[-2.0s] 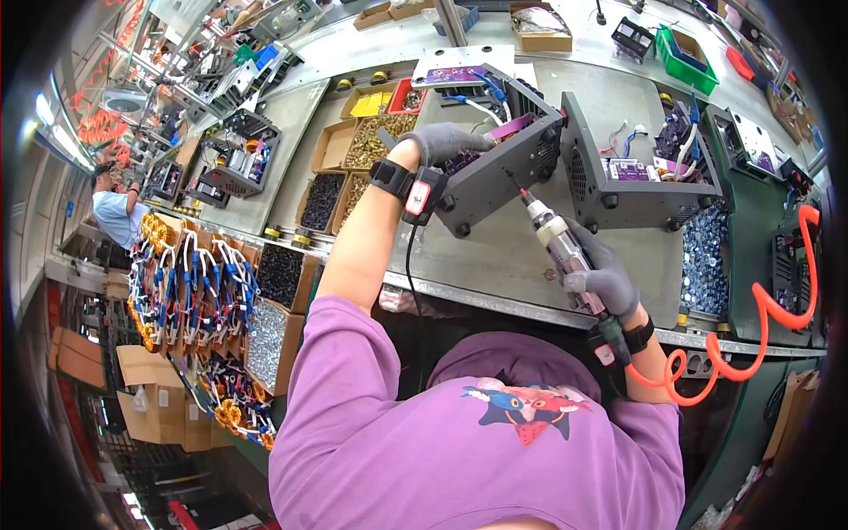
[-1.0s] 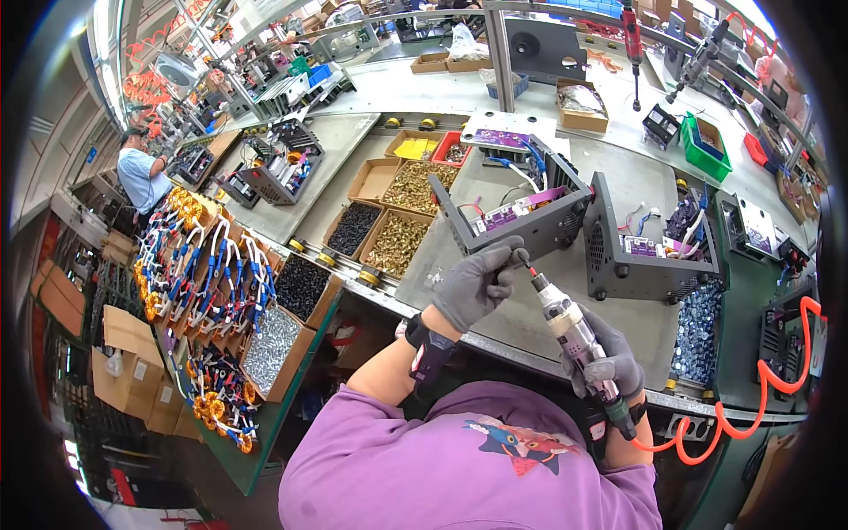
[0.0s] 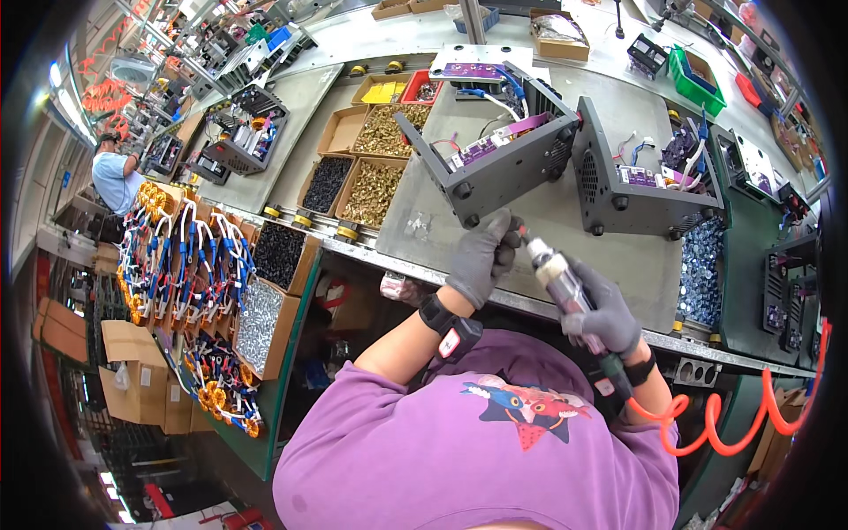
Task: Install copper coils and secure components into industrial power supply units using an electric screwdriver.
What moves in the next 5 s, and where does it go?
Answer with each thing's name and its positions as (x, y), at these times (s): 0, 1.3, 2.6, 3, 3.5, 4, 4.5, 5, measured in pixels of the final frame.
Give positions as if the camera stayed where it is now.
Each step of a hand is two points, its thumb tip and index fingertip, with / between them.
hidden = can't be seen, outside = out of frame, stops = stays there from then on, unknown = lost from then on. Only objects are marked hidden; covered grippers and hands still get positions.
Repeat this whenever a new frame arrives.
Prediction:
electric screwdriver with orange coiled hose: (568, 297) (553, 304) (527, 278) (528, 299) (523, 267) (544, 273) (560, 295) (570, 301)
left hand: (504, 215)/(516, 225) (478, 213)/(490, 228) (449, 212)/(463, 218) (463, 207)/(475, 222) (452, 156)/(454, 152) (451, 198)/(460, 196) (491, 215)/(504, 226) (500, 211)/(516, 226)
right hand: (568, 326)/(559, 265) (555, 326)/(535, 275) (528, 298)/(513, 252) (529, 322)/(521, 262) (518, 288)/(519, 227) (548, 288)/(532, 241) (576, 315)/(556, 280) (584, 322)/(564, 286)

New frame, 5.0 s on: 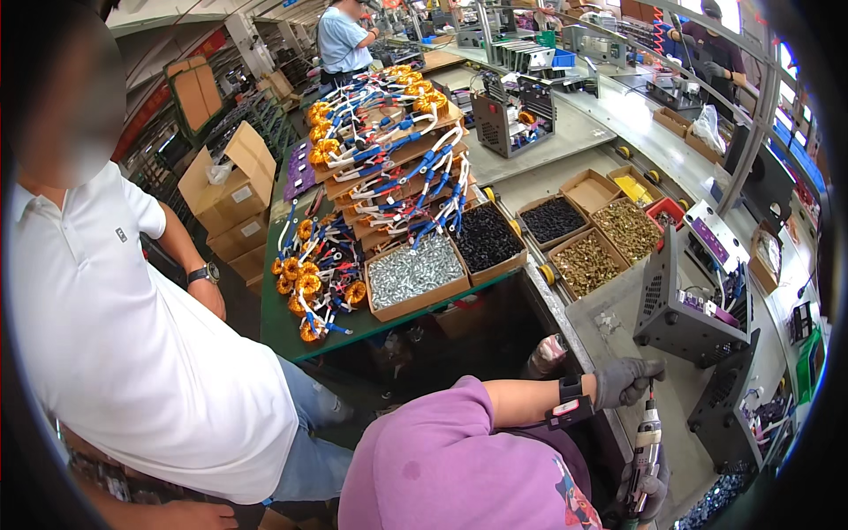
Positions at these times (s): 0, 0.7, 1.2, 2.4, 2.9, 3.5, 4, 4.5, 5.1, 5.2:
electric screwdriver with orange coiled hose: (645, 457) (670, 510) (671, 511) (671, 510) (645, 503) (654, 498) (649, 506) (657, 501) (656, 489) (656, 487)
left hand: (659, 360)/(657, 378) (728, 389)/(726, 394) (752, 428)/(739, 397) (767, 361)/(766, 357) (690, 394)/(690, 407) (704, 399)/(694, 416) (706, 415)/(692, 435) (726, 395)/(725, 395) stops
right hand: (644, 478)/(647, 444) outside/(686, 489) (664, 522)/(690, 491) (664, 524)/(688, 488) (637, 527)/(660, 473) (647, 522)/(664, 484) (632, 525)/(668, 483) (643, 516)/(678, 483) (643, 501)/(680, 470) (644, 499)/(678, 468)

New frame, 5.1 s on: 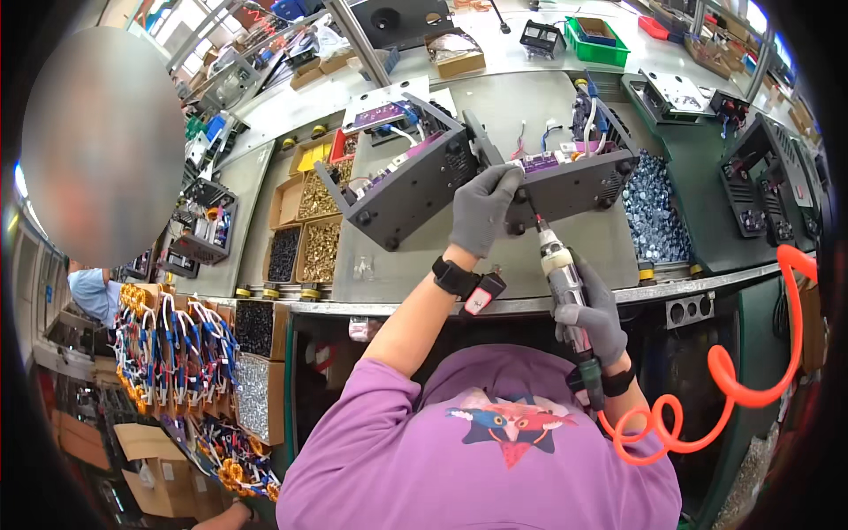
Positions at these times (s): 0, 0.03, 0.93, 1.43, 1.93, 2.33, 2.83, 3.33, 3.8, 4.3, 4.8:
electric screwdriver with orange coiled hose: (567, 291) (566, 290) (564, 319) (562, 321) (569, 305) (562, 302) (572, 305) (572, 327) (584, 317) (598, 289) (640, 280)
left hand: (516, 173)/(520, 169) (513, 174)/(518, 171) (486, 223)/(496, 231) (503, 224)/(514, 234) (489, 191)/(501, 191) (503, 161)/(510, 165) (492, 226)/(506, 228) (507, 227)/(519, 236) (543, 231)/(538, 256) (521, 174)/(519, 171) (258, 294)/(261, 284)
right hand: (565, 316)/(570, 252) (564, 315)/(567, 252) (576, 342)/(548, 285) (564, 351)/(556, 286) (562, 319)/(566, 267) (556, 315)/(560, 265) (570, 319)/(566, 269) (579, 346)/(561, 289) (577, 338)/(585, 279) (594, 302)/(599, 252) (636, 287)/(645, 252)

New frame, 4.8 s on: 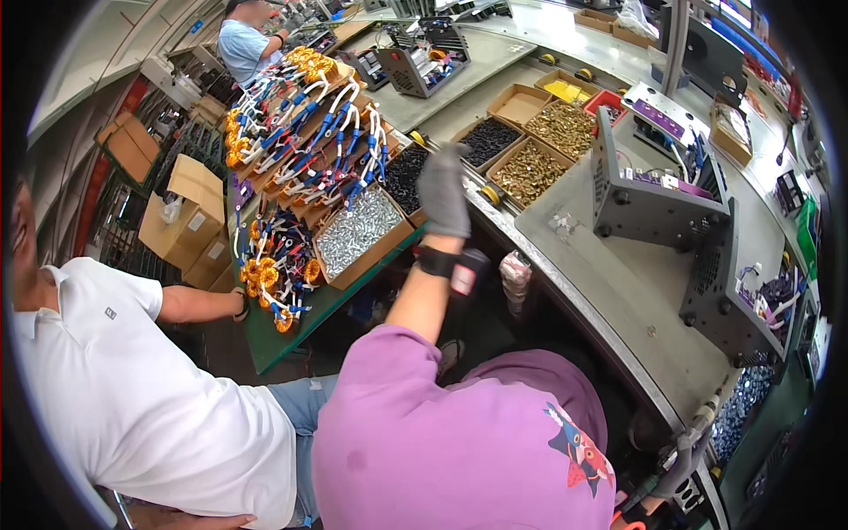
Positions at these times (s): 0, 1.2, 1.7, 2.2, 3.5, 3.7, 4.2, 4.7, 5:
electric screwdriver with orange coiled hose: (692, 437) (713, 392) (711, 389) (753, 402) (752, 399) (751, 422) (760, 429) (768, 420) (773, 410)
dark gray power supply chassis: (656, 192) (611, 205) (664, 226) (687, 246) (697, 259) stops
dark gray power supply chassis: (739, 294) (716, 259) (750, 202) stops
left hand: (458, 157)/(462, 151) (592, 198)/(579, 202) (719, 312)/(724, 295) (625, 208)/(610, 185) (515, 143)/(521, 143) (522, 156)/(533, 165) (700, 303)/(704, 335) (711, 303)/(719, 324) (675, 296)/(673, 315)
right hand: (685, 438)/(709, 422) (740, 347)/(753, 321) (701, 386)/(718, 362) (746, 395)/(771, 371) (733, 383)/(754, 371) (738, 405)/(765, 382) unknown

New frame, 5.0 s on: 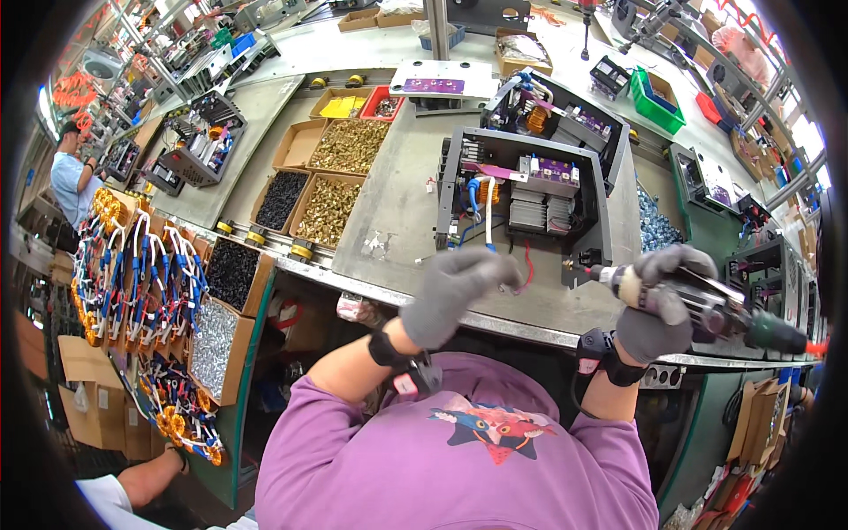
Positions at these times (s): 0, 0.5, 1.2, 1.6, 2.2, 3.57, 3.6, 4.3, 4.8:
electric screwdriver with orange coiled hose: (689, 302) (605, 334) (540, 330) (540, 330) (540, 330) (540, 330) (540, 330) (541, 326) (558, 317)
left hand: (504, 262)/(515, 276) (443, 183)/(444, 186) (483, 173)/(479, 149) (509, 182)/(500, 142) (499, 154)/(497, 136) (486, 166)/(457, 131) (487, 165)/(458, 129) (488, 128)/(470, 126) (483, 165)/(462, 129)
right hand: (658, 294)/(682, 253) (598, 373)/(584, 327) (495, 224)/(471, 191) (492, 231)/(479, 206) (536, 159)/(534, 162) (585, 186)/(575, 170) (585, 189)/(574, 172) (554, 333)/(554, 305) (549, 318)/(563, 288)

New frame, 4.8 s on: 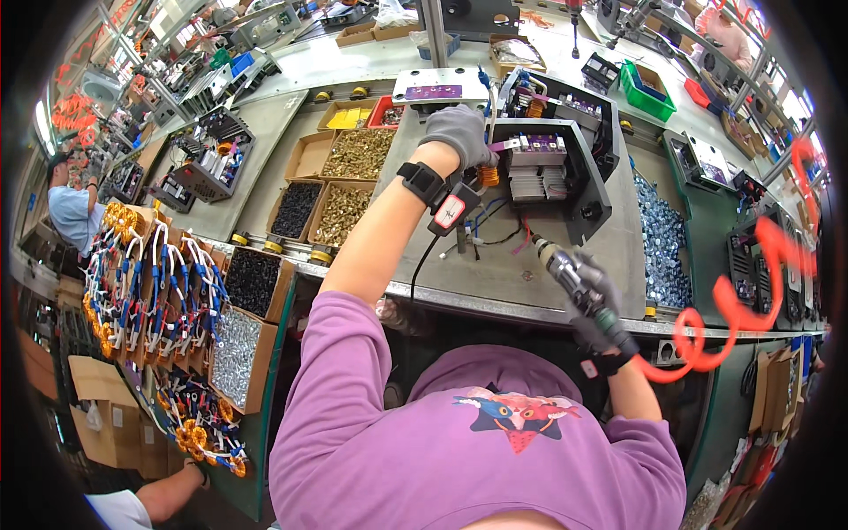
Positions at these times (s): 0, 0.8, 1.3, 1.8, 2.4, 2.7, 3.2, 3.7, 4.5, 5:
electric screwdriver with orange coiled hose: (578, 288) (585, 193) (590, 70) (667, 166) (727, 394) (724, 393) (737, 278) (643, 190) (579, 77) (524, 49)
dark gray power supply chassis: (530, 175) (529, 172) (524, 174) (520, 175) (520, 175) (520, 175) (520, 175) (520, 175) (516, 170) (511, 169)
left hand: (491, 162)/(469, 131) (504, 158)/(475, 128) (503, 157)/(475, 125) (548, 259)/(539, 248) (512, 232)/(524, 241) (531, 239)/(545, 247) (593, 222)/(610, 242) (543, 174)/(566, 182) (474, 203)/(483, 194) (466, 203)/(475, 195)
right hand: (565, 301)/(577, 269) (563, 198)/(570, 180) (570, 80)/(563, 74) (679, 168)/(687, 130) (734, 379)/(730, 387) (726, 374)/(722, 381) (744, 298)/(768, 265) (668, 230)/(704, 187) (605, 71)/(595, 55) (517, 85)/(515, 71)

